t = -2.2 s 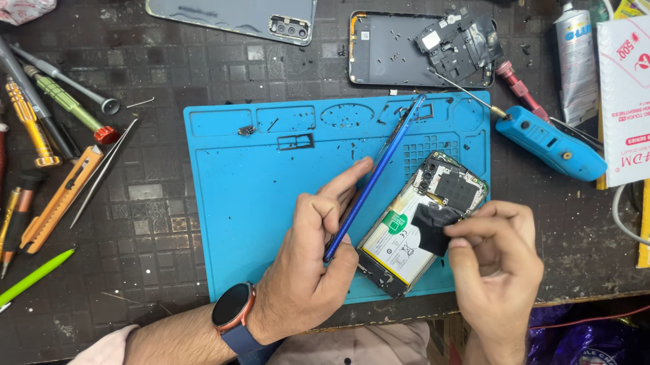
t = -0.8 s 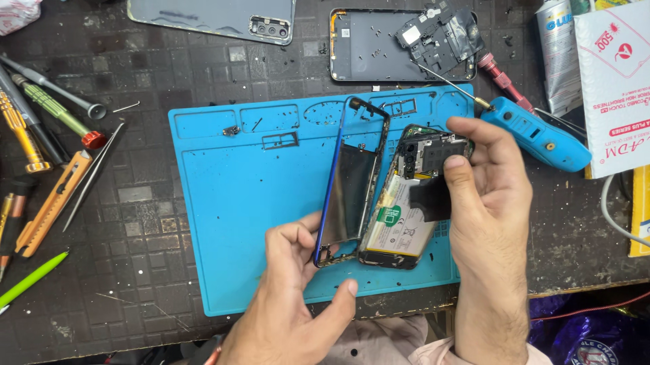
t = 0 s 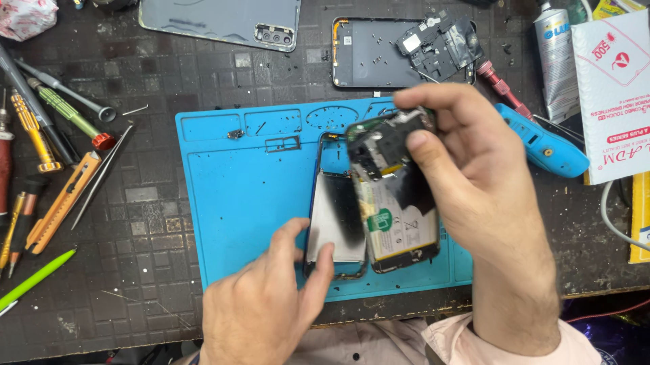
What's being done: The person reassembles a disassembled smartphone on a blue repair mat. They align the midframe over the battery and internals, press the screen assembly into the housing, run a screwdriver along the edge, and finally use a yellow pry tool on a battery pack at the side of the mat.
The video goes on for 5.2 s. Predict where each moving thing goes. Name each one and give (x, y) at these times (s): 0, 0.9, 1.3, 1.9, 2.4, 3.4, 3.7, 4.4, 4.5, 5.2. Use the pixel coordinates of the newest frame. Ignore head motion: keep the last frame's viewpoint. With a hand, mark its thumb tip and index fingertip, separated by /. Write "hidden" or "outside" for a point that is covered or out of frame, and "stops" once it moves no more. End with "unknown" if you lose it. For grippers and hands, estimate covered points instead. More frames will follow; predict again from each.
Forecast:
blue phone midframe: (336, 207) (342, 271) stops
smartphone body with battery and screen: (395, 193) (336, 184) (331, 191) (337, 199) (335, 198) (344, 201) (347, 203) (352, 218) (353, 217) (346, 219)
left hand: (324, 249)/(297, 224) (322, 169)/(351, 134) (316, 171)/(342, 144) (304, 178)/(338, 147) (301, 171)/(339, 146) (312, 173)/(359, 152) (313, 176)/(359, 157) (347, 194)/(363, 173) (345, 196)/(361, 178) (335, 183)/(365, 174)
right hand: (410, 134)/(404, 95) (348, 198)/(364, 111) (352, 197)/(352, 171) (350, 194)/(349, 174) (344, 190)/(337, 173) (366, 150)/(368, 117) (362, 150)/(362, 128) (369, 172)/(343, 156) (363, 173)/(345, 156) (384, 181)/(348, 144)

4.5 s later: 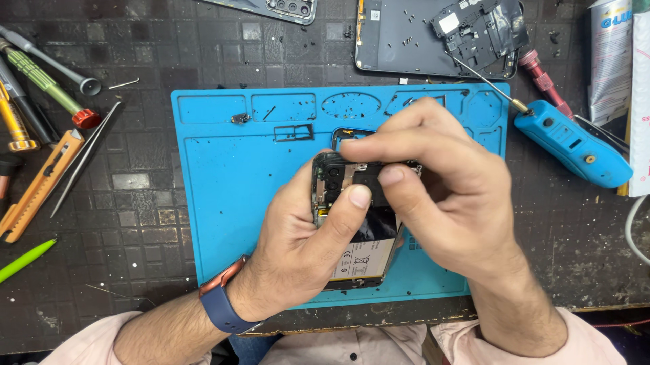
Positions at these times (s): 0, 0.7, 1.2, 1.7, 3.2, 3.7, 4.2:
smartphone body with battery and screen: (366, 218) (357, 219) (353, 212) (314, 162) (339, 189) (351, 210) (481, 159)
left hand: (359, 195)/(376, 174) (348, 181)/(380, 171) (350, 186)/(382, 158) (312, 137)/(330, 94) (328, 155)/(359, 131) (340, 164)/(365, 138) (333, 152)/(329, 132)
right hand: (380, 170)/(361, 151) (403, 180)/(364, 137) (390, 169)/(376, 119) (470, 105)/(448, 94) (364, 170)/(384, 127) (372, 174)/(356, 158) (536, 111)/(508, 89)

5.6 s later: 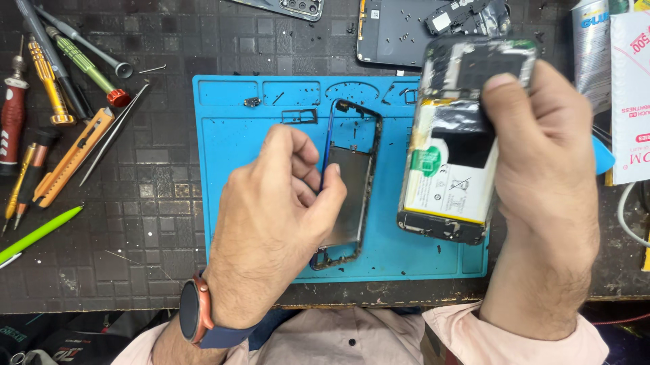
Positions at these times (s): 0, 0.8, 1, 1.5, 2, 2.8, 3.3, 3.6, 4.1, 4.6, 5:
blue phone midframe: (347, 187) (363, 169) (375, 170) (375, 170) (380, 171) (390, 171) (403, 175) (420, 171) (420, 168) (425, 172) (430, 192)
smartphone body with battery and screen: (463, 142) (406, 171) (408, 172) (408, 171) (410, 173) (414, 173) (404, 172) (421, 169) (421, 166) (426, 170) (431, 191)
left hand: (338, 170)/(311, 162) (377, 167)/(335, 137) (391, 172)/(355, 137) (390, 168)/(367, 135) (395, 170)/(370, 140) (386, 164)/(375, 143) (393, 175)/(366, 139) (376, 143)/(361, 120) (371, 140)/(361, 178) (381, 153)/(358, 184) (396, 172)/(369, 193)
right hand: (496, 75)/(469, 79) (414, 117)/(428, 135) (415, 117)/(428, 133) (415, 113)/(429, 136) (415, 116)/(427, 133) (423, 103)/(412, 118) (415, 123)/(414, 135) (441, 115)/(420, 111) (463, 102)/(427, 93) (500, 77)/(465, 99) (450, 104)/(443, 109)

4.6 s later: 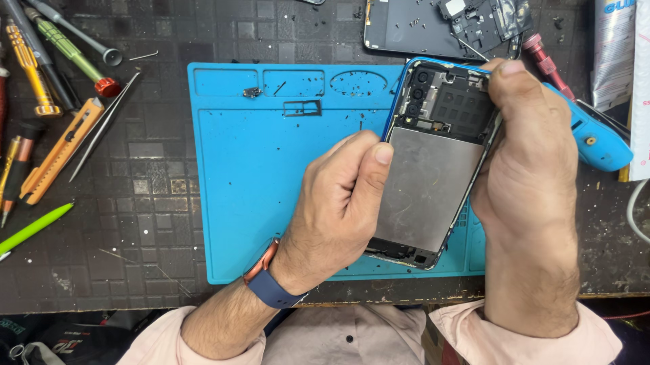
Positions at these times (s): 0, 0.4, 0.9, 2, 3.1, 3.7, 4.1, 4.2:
blue phone midframe: (435, 167) (439, 189) (438, 192) (438, 195) (399, 146) stops
smartphone body with battery and screen: (435, 165) (439, 187) (438, 190) (436, 201) (397, 150) (394, 149) (398, 151) (399, 151)
left hand: (389, 147)/(363, 179) (404, 167)/(374, 188) (409, 175)/(378, 193) (410, 194)/(423, 153) (385, 158)/(375, 137) stops
right hand: (514, 67)/(476, 90) (460, 95)/(452, 101) (455, 91)/(448, 102) (417, 153)/(386, 146) (418, 152)/(430, 142) (418, 146)/(417, 140) (419, 146)/(429, 145) (420, 145)/(428, 145)

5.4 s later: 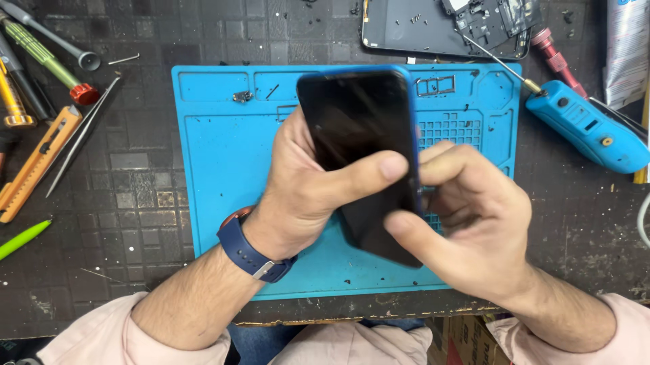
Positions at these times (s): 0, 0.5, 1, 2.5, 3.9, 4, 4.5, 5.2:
blue phone midframe: (413, 167) (407, 179) (412, 178) (395, 145) (423, 159) (424, 162) (429, 172) (425, 160)
smartphone body with battery and screen: (366, 162) (364, 176) (367, 174) (355, 164) (423, 163) (424, 166) (429, 174) (425, 162)
left hand: (398, 166)/(391, 130) (392, 182)/(380, 132) (398, 180)/(385, 123) (399, 189)/(340, 115) (396, 167)/(408, 145) (394, 167)/(406, 145) (423, 177)/(416, 151) (410, 163)/(401, 145)
right hand: (393, 209)/(419, 180) (418, 197)/(412, 195) (418, 193)/(416, 191) (415, 202)/(437, 178) (469, 179)/(490, 158) (473, 180)/(490, 168) (445, 184)/(459, 151) (469, 168)/(484, 154)

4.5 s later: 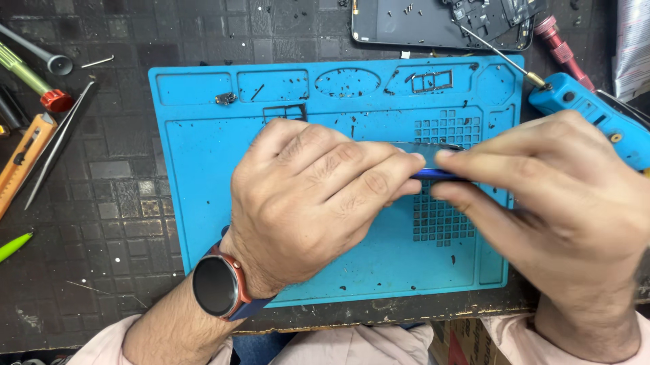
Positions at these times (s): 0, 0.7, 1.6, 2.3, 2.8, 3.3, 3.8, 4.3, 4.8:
blue phone midframe: (427, 173) (422, 161) (433, 183) (398, 163) (393, 162) (423, 132) (414, 185) (413, 186) (407, 186)
smartphone body with battery and screen: (427, 175) (422, 163) (430, 186) (395, 166) (391, 164) (366, 143) (362, 185) (364, 187) (358, 187)
left hand: (420, 179)/(412, 154) (407, 166)/(396, 147) (417, 193)/(414, 161) (397, 180)/(381, 153) (399, 184)/(382, 157) (404, 170)/(373, 94) (397, 161)/(382, 124) (399, 167)/(377, 122) (394, 164)/(371, 117)
right hand: (444, 184)/(459, 151) (469, 167)/(484, 153) (429, 177)/(455, 151) (420, 165)/(418, 162) (428, 165)/(417, 161) (424, 203)/(476, 162) (418, 194)/(413, 193) (415, 200)/(412, 202) (410, 198)/(406, 197)

